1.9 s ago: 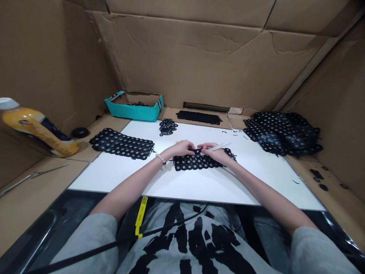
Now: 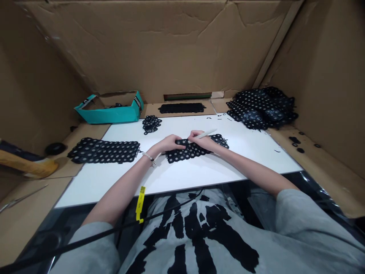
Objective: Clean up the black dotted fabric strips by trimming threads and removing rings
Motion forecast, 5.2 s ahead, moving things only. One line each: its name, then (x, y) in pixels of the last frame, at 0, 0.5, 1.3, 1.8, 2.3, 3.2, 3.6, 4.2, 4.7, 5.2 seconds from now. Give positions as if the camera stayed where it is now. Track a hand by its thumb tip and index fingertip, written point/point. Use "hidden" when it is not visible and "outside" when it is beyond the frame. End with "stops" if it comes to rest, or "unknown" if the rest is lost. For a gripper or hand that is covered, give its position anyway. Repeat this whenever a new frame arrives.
left hand: (187, 148)/(182, 147) (186, 149)/(181, 148) (185, 144)/(183, 143) (185, 144)/(184, 145) (184, 148)/(183, 142) (184, 141)/(181, 143) (184, 143)/(181, 143) (183, 143)/(180, 145) stops

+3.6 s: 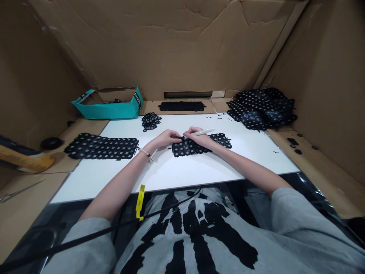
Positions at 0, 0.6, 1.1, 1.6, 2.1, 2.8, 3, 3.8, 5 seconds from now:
white pen-shaped craft knife: (199, 133) (196, 136) (200, 133) (198, 134) (197, 135) (192, 131) (193, 131) (191, 133) (193, 131)
left hand: (183, 141)/(180, 142) (182, 141)/(179, 143) (182, 145)/(179, 143) (181, 144)/(176, 143) (182, 142)/(175, 142) (177, 138)/(174, 140) (178, 138)/(174, 139) (177, 138)/(172, 139) (176, 142)/(168, 142)

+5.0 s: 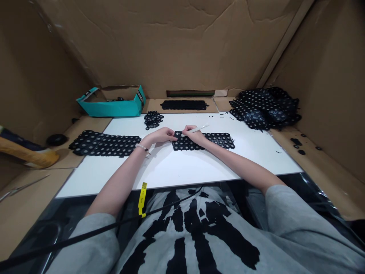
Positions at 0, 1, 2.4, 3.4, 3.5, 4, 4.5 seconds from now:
left hand: (178, 140)/(170, 140) (178, 140)/(172, 139) (179, 140)/(172, 140) (183, 140)/(179, 139) (182, 141)/(178, 139) (182, 139)/(176, 138) (182, 139)/(174, 138)

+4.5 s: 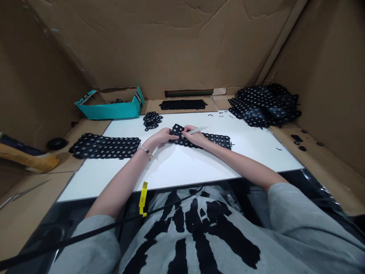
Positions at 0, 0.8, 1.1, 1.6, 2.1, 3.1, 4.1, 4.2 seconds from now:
black dotted fabric strip: (200, 141) (199, 141) (197, 142) (197, 141) (195, 140) (191, 140) stops

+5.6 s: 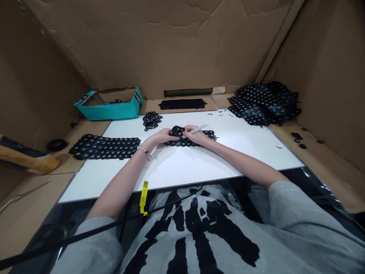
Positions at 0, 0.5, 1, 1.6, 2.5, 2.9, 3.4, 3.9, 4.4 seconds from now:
left hand: (181, 140)/(177, 139) (179, 141)/(177, 139) (181, 140)/(177, 139) (181, 141)/(177, 140) (181, 142)/(179, 138) (180, 140)/(180, 135) (180, 138)/(178, 135) (179, 137)/(179, 132) (182, 140)/(178, 138)

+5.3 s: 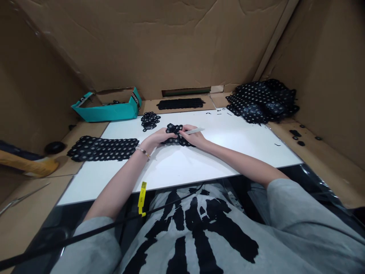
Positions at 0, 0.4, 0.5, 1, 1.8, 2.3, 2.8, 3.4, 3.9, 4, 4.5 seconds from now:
white pen-shaped craft knife: (192, 132) (192, 130) (196, 126) (196, 125) (196, 126) (195, 127) (193, 130) (196, 126) stops
left hand: (178, 137)/(176, 136) (177, 137)/(174, 136) (176, 135)/(174, 132) (177, 136)/(176, 132) (177, 135)/(176, 132) (178, 135)/(175, 132) (178, 135)/(177, 132) (182, 138)/(181, 132) (179, 132)/(177, 127) stops

